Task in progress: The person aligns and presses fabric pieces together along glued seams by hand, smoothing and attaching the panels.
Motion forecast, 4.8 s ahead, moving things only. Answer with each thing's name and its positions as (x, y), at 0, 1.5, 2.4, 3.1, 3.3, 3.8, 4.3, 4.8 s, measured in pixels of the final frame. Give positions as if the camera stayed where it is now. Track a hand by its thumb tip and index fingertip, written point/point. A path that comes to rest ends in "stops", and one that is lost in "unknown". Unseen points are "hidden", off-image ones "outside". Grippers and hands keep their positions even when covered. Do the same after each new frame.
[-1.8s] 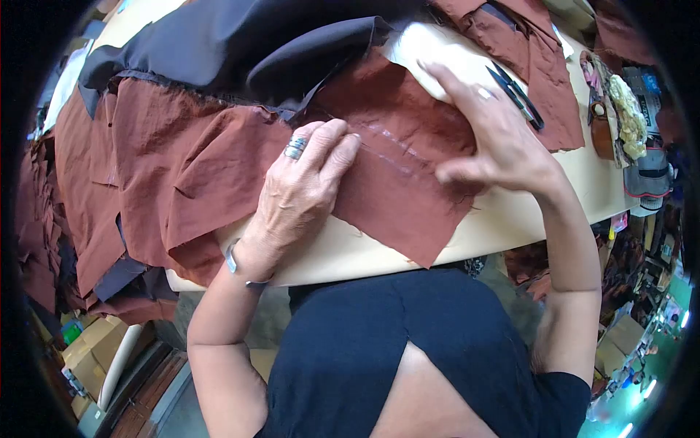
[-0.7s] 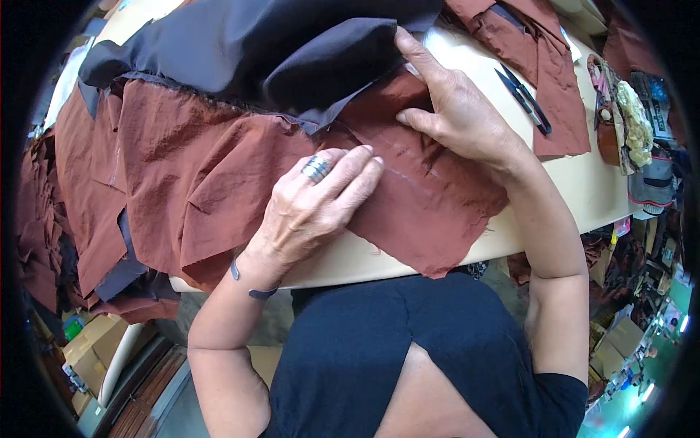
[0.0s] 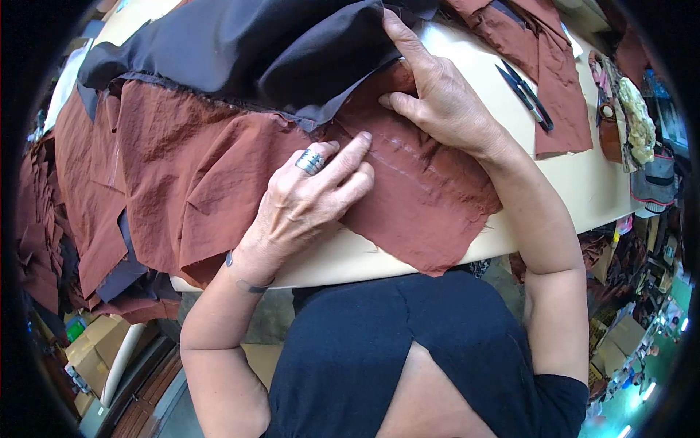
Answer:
rust-brown garment with dark navy lining: (271, 142) (198, 136) (243, 125) (250, 121) (251, 122) (245, 117) (200, 134) (204, 124)
left hand: (344, 185)/(358, 168) (293, 118)/(306, 92) (328, 179)/(343, 146) (320, 173)/(337, 146) (319, 172)/(340, 144) (325, 174)/(342, 155) (293, 114)/(294, 107) (283, 115)/(291, 96)
right hand: (394, 99)/(387, 8) (392, 157)/(350, 149) (370, 92)/(371, 7) (371, 88)/(350, 10) (373, 87)/(350, 14) (406, 74)/(389, 4) (367, 154)/(322, 126) (368, 167)/(327, 154)

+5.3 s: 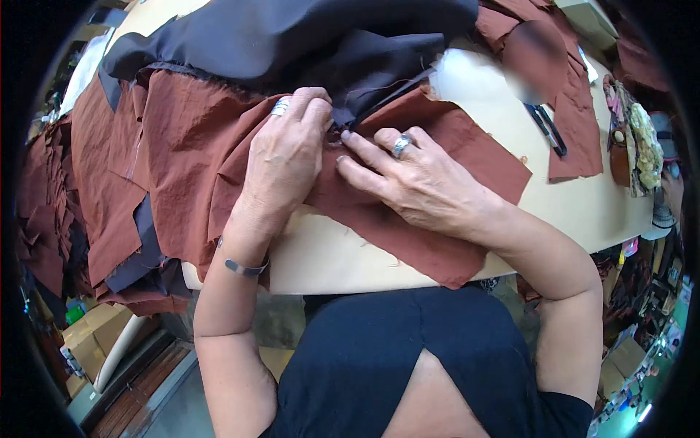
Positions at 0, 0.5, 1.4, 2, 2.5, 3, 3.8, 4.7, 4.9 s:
rust-brown garment with dark navy lining: (238, 131) (270, 126) (281, 115) (266, 102) (263, 99) (259, 100) (254, 103) (259, 101) (260, 100)
left hand: (320, 122)/(325, 112) (351, 163)/(371, 134) (326, 180)/(334, 147) (346, 152)/(350, 102) (348, 149)/(343, 99) unknown
right hand: (382, 180)/(349, 158) (402, 206)/(376, 179) (473, 243)/(459, 213) (445, 204)/(420, 170) (451, 198)/(431, 167) (680, 209)/(682, 214) (647, 156)/(668, 151) (632, 177)/(642, 186) (632, 186)/(647, 192)

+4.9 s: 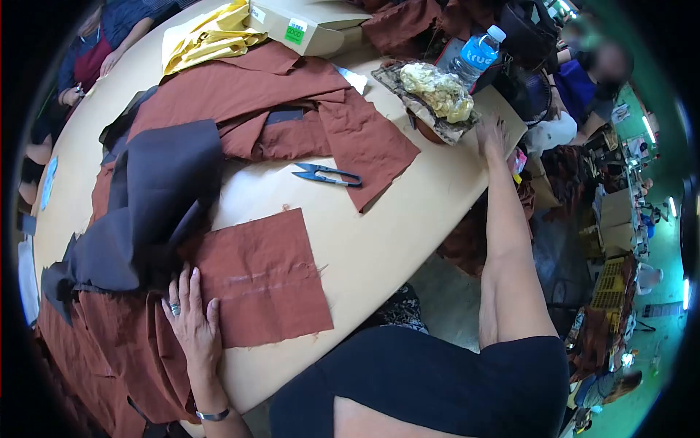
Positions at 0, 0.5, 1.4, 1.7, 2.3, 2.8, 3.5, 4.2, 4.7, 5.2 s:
rust-brown garment with dark navy lining: (151, 298) (150, 300) (151, 299) (150, 299) (152, 296) (150, 297) (150, 304) (151, 311) (168, 312) (171, 313)
right hand: (473, 122)/(491, 110) (477, 110)/(493, 106) (436, 98)/(470, 60) (476, 73)/(494, 63) (458, 84)/(488, 79) (463, 93)/(476, 83) (480, 128)/(505, 121) (293, 227)/(274, 194) (275, 226)/(242, 209) (276, 225)/(246, 205)

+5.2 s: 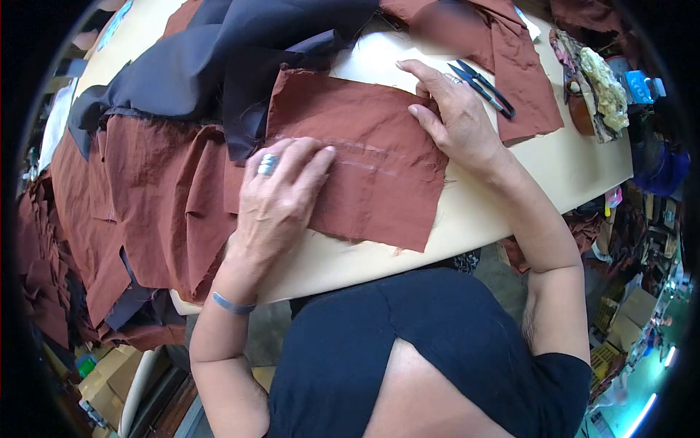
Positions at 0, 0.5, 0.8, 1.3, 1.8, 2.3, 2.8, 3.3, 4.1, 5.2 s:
rust-brown garment with dark navy lining: (224, 155) (232, 159) (238, 157) (240, 155) (235, 161) (236, 162) (237, 161) (242, 161) stops
left hand: (315, 178)/(331, 150) (377, 153)/(376, 144) (373, 151)/(374, 146) (376, 156)/(380, 148) (370, 157)/(383, 148) (368, 160)/(378, 147) (390, 166)/(389, 150) (393, 170)/(400, 161) (354, 155)/(374, 144) (371, 153)/(385, 150)
right hand: (415, 106)/(400, 63) (404, 101)/(383, 63) (402, 102)/(381, 67) (406, 102)/(380, 73) (407, 99)/(382, 71) (409, 102)/(381, 73) (408, 104)/(379, 74) (403, 109)/(377, 82) (403, 98)/(383, 64) (395, 100)/(372, 71)

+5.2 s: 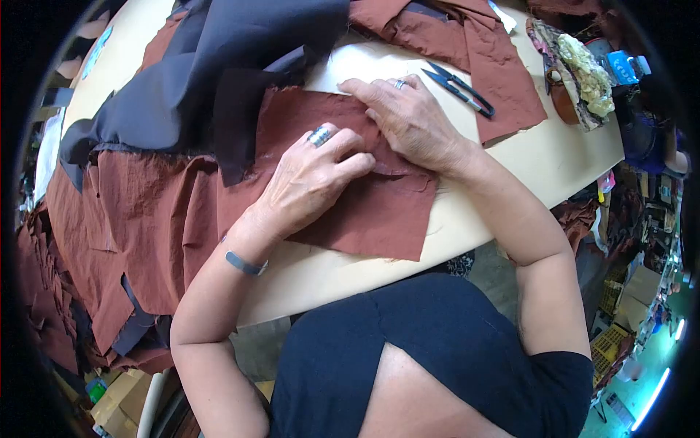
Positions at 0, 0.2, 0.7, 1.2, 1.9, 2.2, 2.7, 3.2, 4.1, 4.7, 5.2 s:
left hand: (349, 171)/(362, 165) (353, 171)/(365, 162) (358, 185)/(370, 171) (344, 178)/(353, 164) (343, 195)/(359, 183) (336, 178)/(349, 160) (328, 179)/(340, 165) (330, 187)/(340, 173) (318, 188)/(329, 170) (311, 179)/(319, 166) (314, 199)/(325, 186)
right hand: (369, 114)/(342, 88) (371, 118)/(343, 89) (368, 120)/(342, 92) (372, 118)/(342, 89) (372, 118)/(343, 97) (374, 112)/(347, 90) (380, 113)/(354, 89) (386, 115)/(357, 93) (378, 116)/(351, 94) (356, 109)/(327, 81) (359, 107)/(328, 89)

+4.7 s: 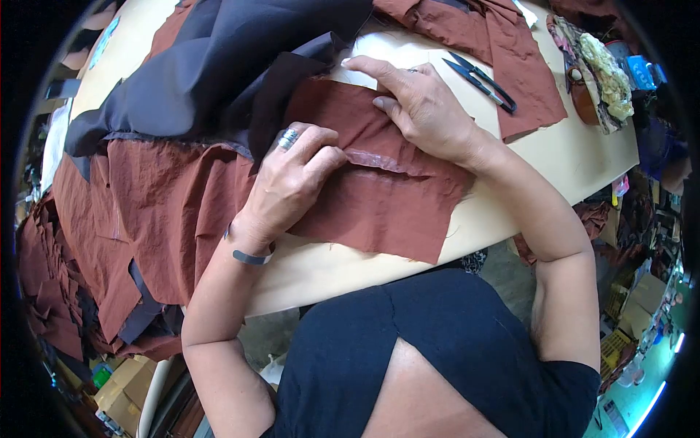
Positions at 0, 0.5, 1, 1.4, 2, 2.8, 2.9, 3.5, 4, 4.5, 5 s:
rust-brown garment with dark navy lining: (238, 170) (241, 170) (234, 170) (239, 164) (236, 165) (252, 173) stops
left hand: (328, 168)/(337, 155) (331, 189)/(343, 176) (320, 163)/(327, 152) (311, 162)/(324, 149) (309, 160)/(324, 147) (368, 219)/(384, 185) (362, 220)/(376, 190) (361, 227)/(379, 193) (357, 227)/(382, 182) (360, 225)/(393, 187) (364, 228)/(399, 192)
right hand: (376, 97)/(348, 68) (380, 95)/(348, 76) (378, 99)/(354, 72) (385, 98)/(353, 75) (383, 98)/(356, 76) (403, 115)/(372, 75) (403, 117)/(373, 75) (411, 132)/(381, 86) (419, 134)/(387, 82) (420, 133)/(386, 92) (424, 142)/(388, 96)

